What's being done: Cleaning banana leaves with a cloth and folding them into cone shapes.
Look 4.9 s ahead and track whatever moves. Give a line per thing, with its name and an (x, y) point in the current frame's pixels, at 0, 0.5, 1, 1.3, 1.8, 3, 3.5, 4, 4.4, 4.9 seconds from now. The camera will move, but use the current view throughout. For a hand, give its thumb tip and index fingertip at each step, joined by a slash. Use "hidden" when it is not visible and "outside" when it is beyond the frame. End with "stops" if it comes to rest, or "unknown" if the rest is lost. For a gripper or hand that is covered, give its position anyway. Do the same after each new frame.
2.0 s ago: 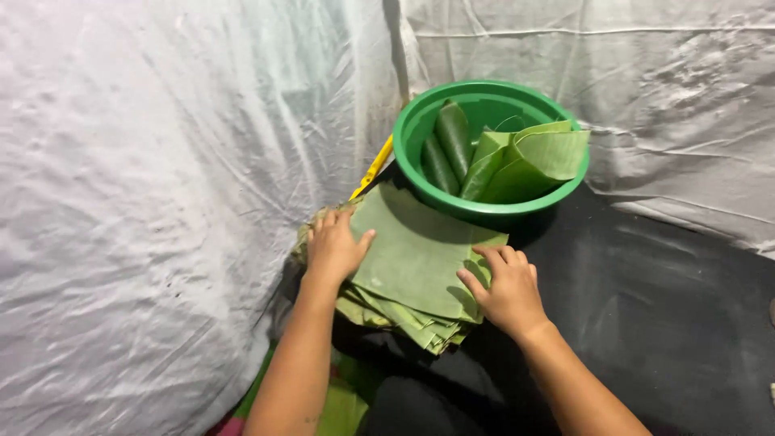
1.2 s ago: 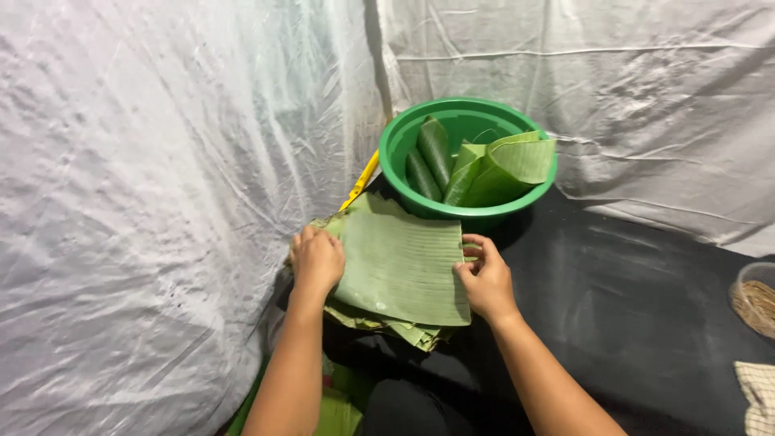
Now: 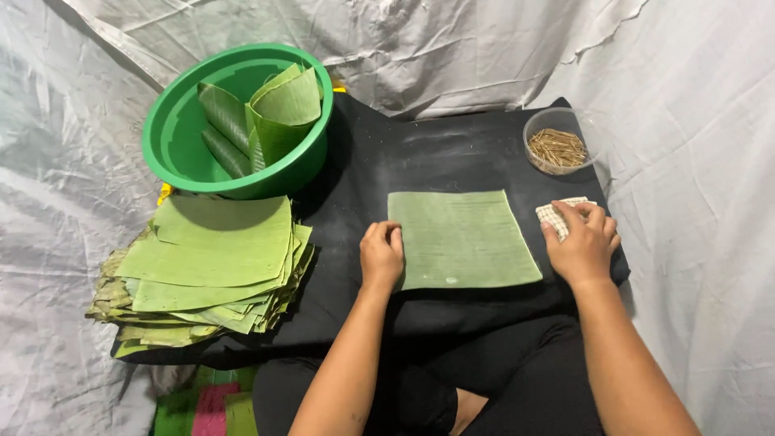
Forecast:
white checkered cloth: (566, 220) (437, 230) (514, 230) (472, 217) (491, 217) (491, 194) (477, 207) (408, 208) (470, 189) (414, 207)
right hand: (543, 228)/(554, 207) (428, 249)/(422, 231) (495, 246)/(498, 224) (460, 230)/(458, 212) (476, 236)/(479, 212) (482, 208)/(479, 188) (461, 225)/(464, 203) (403, 224)/(399, 199) (462, 205)/(461, 183) (406, 233)/(396, 205)

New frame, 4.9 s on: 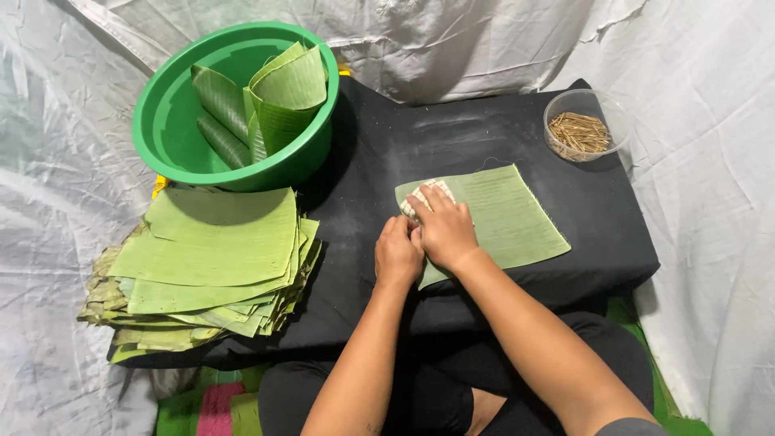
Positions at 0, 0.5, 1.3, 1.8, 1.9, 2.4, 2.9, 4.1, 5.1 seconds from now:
white checkered cloth: (427, 200) (515, 181) (528, 197) (467, 235) (500, 230) (504, 215) (528, 223) (541, 201) (459, 201)
right hand: (419, 228)/(409, 198) (505, 196)/(500, 175) (517, 214)/(517, 190) (454, 256)/(451, 230) (485, 250)/(482, 226) (491, 226)/(489, 211) (513, 242)/(517, 214) (540, 214)/(541, 191) (448, 218)/(448, 190)

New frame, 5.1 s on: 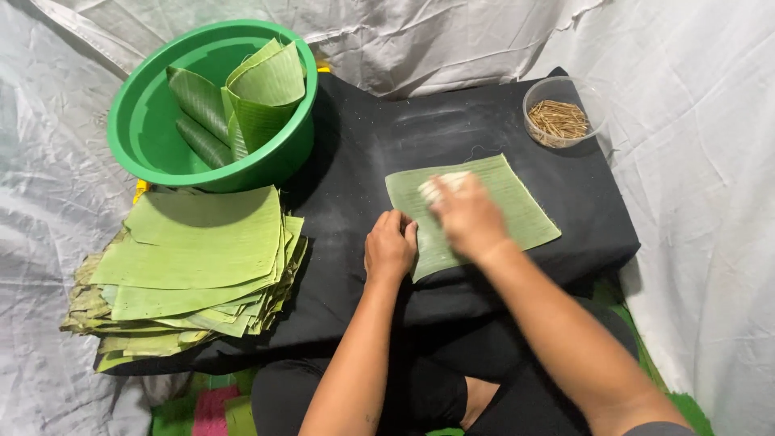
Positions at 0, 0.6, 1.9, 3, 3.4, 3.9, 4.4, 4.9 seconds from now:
white checkered cloth: (446, 190) (516, 171) (478, 235) (449, 218) (461, 250) (479, 237) (423, 221) (495, 191)
left hand: (415, 229)/(407, 229) (414, 226)/(407, 227) (428, 217)/(419, 208) (450, 225)/(454, 204) (473, 264)/(475, 241) (485, 248)/(494, 230) (438, 212)/(432, 224) (510, 204)/(514, 185)
right hand: (436, 207)/(434, 179) (500, 180)/(508, 162) (496, 204)/(500, 186) (518, 207)/(520, 190) stops

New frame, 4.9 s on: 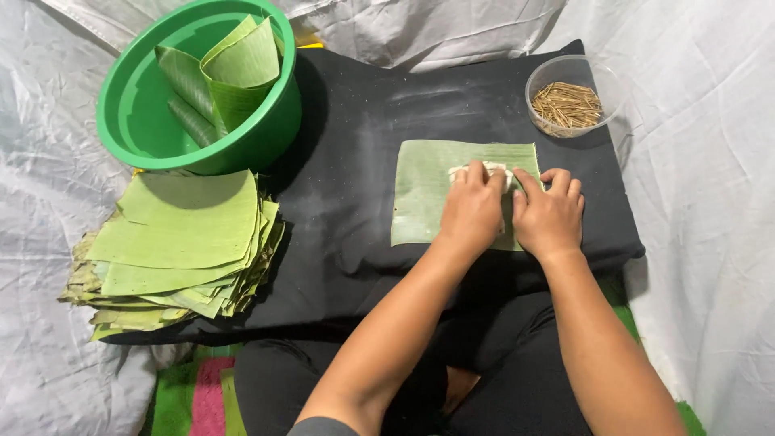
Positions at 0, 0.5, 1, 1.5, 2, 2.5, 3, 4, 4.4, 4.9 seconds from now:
white checkered cloth: (481, 179) (401, 188) (495, 174) (402, 168) (497, 168) (403, 151) (471, 181) (415, 187) (455, 193) (398, 204)
left hand: (497, 194)/(503, 173) (410, 195)/(414, 179) (513, 191)/(510, 167) (410, 174)/(411, 156) (507, 184)/(508, 155) (405, 157)/(408, 139) (476, 192)/(481, 170) (420, 199)/(427, 177) (455, 207)/(467, 180) (403, 211)/(408, 191)

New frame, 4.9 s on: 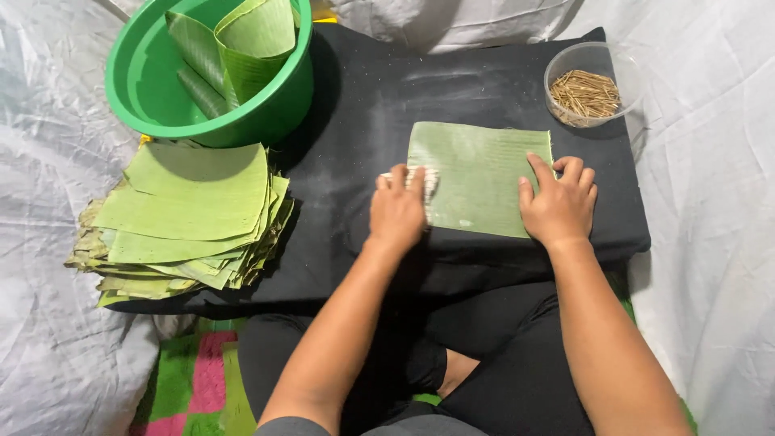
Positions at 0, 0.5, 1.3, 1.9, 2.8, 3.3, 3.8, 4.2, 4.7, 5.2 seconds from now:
rectangular banana leaf sheet: (481, 178) (481, 177) (480, 177) (484, 178) (477, 179) (479, 182) (476, 182) (482, 183) (491, 180) (508, 193)
white checkered cloth: (411, 185) (499, 191) (492, 205) (397, 199) (418, 136) (444, 134) (362, 173) (348, 190) stops
left hand: (415, 193)/(421, 172) (511, 205)/(514, 190) (496, 214)/(505, 200) (405, 203)/(406, 188) (422, 146)/(425, 135) (453, 144)/(459, 131) (379, 186)/(389, 169) (405, 236)/(408, 215) (412, 227)/(412, 211) (404, 142)/(402, 147)
right hand: (523, 183)/(532, 161) (525, 184)/(531, 161) (524, 182)/(531, 162) (525, 183)/(534, 163) (522, 186)/(531, 165) (521, 187)/(532, 166) (520, 191)/(534, 165) (554, 250)/(540, 215) (576, 200)/(571, 200) (627, 128)/(632, 115)

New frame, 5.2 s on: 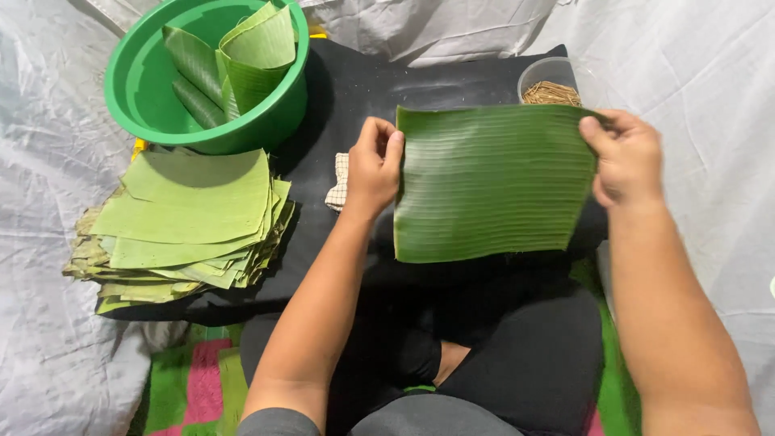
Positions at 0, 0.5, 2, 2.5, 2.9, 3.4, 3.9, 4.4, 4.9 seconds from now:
rectangular banana leaf sheet: (490, 182) (456, 189) (459, 177) stops
white checkered cloth: (344, 180) (344, 180) (387, 178) (472, 171) (392, 171) (454, 155) (445, 137) (396, 136) (471, 158)
left hand: (398, 137)/(396, 142) (390, 150)/(386, 149) (393, 192)/(390, 173) (479, 182)/(485, 166) (393, 181)/(390, 167) (459, 165)/(461, 153) (442, 142)/(449, 135) (399, 145)/(402, 135) (476, 168)/(479, 150)
right hand: (587, 123)/(590, 113) (515, 183)/(516, 167) (508, 171)/(506, 158) stops

